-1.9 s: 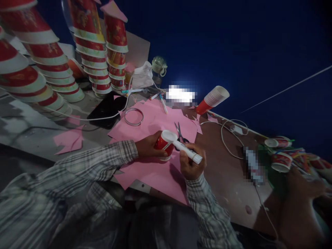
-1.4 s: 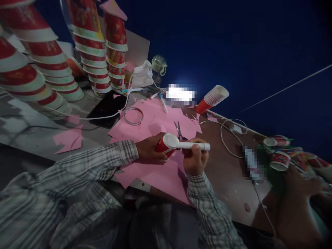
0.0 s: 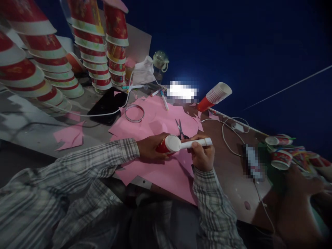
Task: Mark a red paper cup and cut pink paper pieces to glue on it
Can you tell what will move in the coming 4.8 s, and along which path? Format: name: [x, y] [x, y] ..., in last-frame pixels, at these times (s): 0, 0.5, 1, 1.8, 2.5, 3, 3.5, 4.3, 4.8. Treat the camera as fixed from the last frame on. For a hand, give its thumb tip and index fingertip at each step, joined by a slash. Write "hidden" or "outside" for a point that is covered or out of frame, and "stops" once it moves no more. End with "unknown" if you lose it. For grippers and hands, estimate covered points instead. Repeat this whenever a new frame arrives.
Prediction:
red paper cup: [168, 145] [169, 146] [168, 147] [167, 147] [167, 148] [168, 148] [166, 148] [170, 151] [168, 153]
white glue stick: [196, 143] [199, 140] [194, 141] [183, 142] [186, 145] [184, 140] [181, 151] [186, 140] [187, 140]
left hand: [170, 159]/[175, 140] [168, 162]/[175, 141] [166, 162]/[176, 141] [167, 161]/[171, 143] [166, 160]/[174, 142] [168, 162]/[172, 145] [169, 162]/[173, 147] [171, 168]/[173, 146] [172, 169]/[168, 155]
right hand: [193, 142]/[192, 141] [197, 138]/[196, 138] [189, 141]/[191, 137] [178, 145]/[178, 138] [183, 150]/[182, 142] [180, 141]/[179, 137] [177, 153]/[175, 147] [183, 140]/[181, 137] [191, 136]/[182, 139]

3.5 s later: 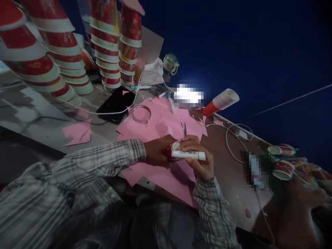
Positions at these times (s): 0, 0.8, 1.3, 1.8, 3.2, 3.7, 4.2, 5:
red paper cup: [172, 150] [175, 153] [174, 156] hidden hidden [175, 158] [175, 156] [171, 138]
white glue stick: [189, 155] [193, 144] [194, 143] [195, 144] [193, 143] [192, 138] [193, 140] [199, 146]
left hand: [174, 165]/[178, 150] [177, 171]/[178, 149] [178, 172]/[174, 158] unknown
right hand: [185, 157]/[183, 150] [191, 144]/[189, 140] [199, 140]/[189, 143] [191, 144]/[188, 142] [182, 145]/[182, 145] [181, 138]/[183, 141] [186, 136]/[186, 141] [192, 145]/[193, 140]

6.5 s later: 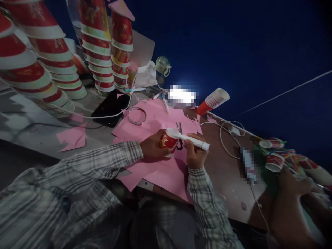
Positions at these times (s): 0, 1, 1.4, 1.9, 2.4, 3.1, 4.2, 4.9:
red paper cup: [169, 140] [171, 148] [171, 153] [172, 159] [172, 156] [173, 151] [174, 160] [173, 157]
white glue stick: [194, 141] [201, 137] [191, 138] [186, 137] [189, 148] [185, 132] [182, 130] [180, 134]
left hand: [172, 151]/[170, 135] [169, 163]/[176, 142] [168, 167]/[176, 150] [169, 172]/[175, 157] unknown
right hand: [186, 139]/[187, 136] [201, 135]/[194, 135] [188, 137]/[185, 138] [180, 137]/[180, 142] [180, 152]/[178, 154] [183, 134]/[185, 128] [176, 132]/[176, 124] [182, 135]/[179, 127]

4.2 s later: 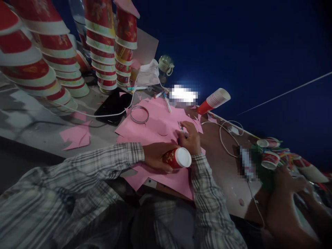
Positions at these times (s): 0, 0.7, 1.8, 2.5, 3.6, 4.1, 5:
red paper cup: [177, 158] [177, 156] [173, 139] [172, 141] [168, 138] stops
pink paper cone: [162, 128] [162, 128] [190, 129] [180, 135] [174, 133] stops
left hand: [173, 174]/[182, 153] [174, 172]/[182, 153] [173, 152]/[177, 133] [171, 151]/[176, 133] [173, 146]/[175, 130] [173, 146]/[174, 129] [173, 147]/[176, 131]
right hand: [178, 131]/[179, 123] [184, 134]/[182, 127] [194, 133]/[193, 126] [184, 139]/[182, 129] [177, 137]/[176, 120] [180, 137]/[182, 119] [174, 137]/[174, 122]

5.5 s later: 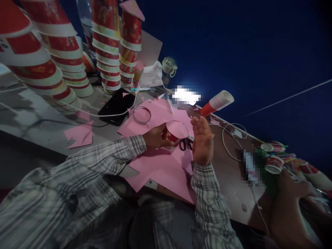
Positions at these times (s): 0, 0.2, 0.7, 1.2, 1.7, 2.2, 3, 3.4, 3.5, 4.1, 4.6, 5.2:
red paper cup: [173, 136] [171, 132] [171, 128] [173, 126] [173, 124] [172, 126] [131, 30] outside outside outside outside outside
pink paper cone: [177, 129] [176, 123] [176, 116] [178, 110] [180, 108] [177, 111] outside outside outside outside outside outside
left hand: [175, 145]/[176, 126] [174, 140]/[175, 122] [171, 131]/[167, 122] [169, 127]/[171, 121] [169, 124]/[169, 119] [171, 128]/[170, 119] unknown
right hand: [210, 135]/[202, 117] [210, 129]/[197, 122] [198, 130]/[186, 126] [191, 130]/[177, 128] [175, 136]/[175, 129] [171, 138]/[170, 133] [170, 138]/[169, 133] [168, 139]/[168, 134] [168, 140]/[167, 134] stops

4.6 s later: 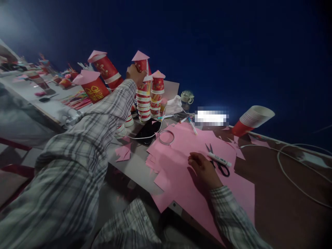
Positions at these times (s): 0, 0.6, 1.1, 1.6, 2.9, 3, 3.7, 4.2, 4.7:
white glue stick: [219, 160] [219, 160] [219, 160] [215, 156] [195, 147] [193, 147] [192, 149] stops
left hand: [147, 72]/[138, 71] [160, 112]/[161, 115] [168, 139]/[170, 140] [181, 152]/[183, 150] [196, 145]/[196, 146] [195, 146]/[195, 147] [196, 148]/[195, 148] [196, 148]/[194, 148] [197, 152]/[194, 149]
right hand: [189, 159]/[189, 155] [189, 159]/[189, 154] [189, 161]/[187, 154] [217, 154]/[219, 150] [200, 150]/[194, 158] [198, 152]/[195, 160] [192, 156]/[194, 160] [191, 158]/[192, 160] [191, 156]/[195, 155]

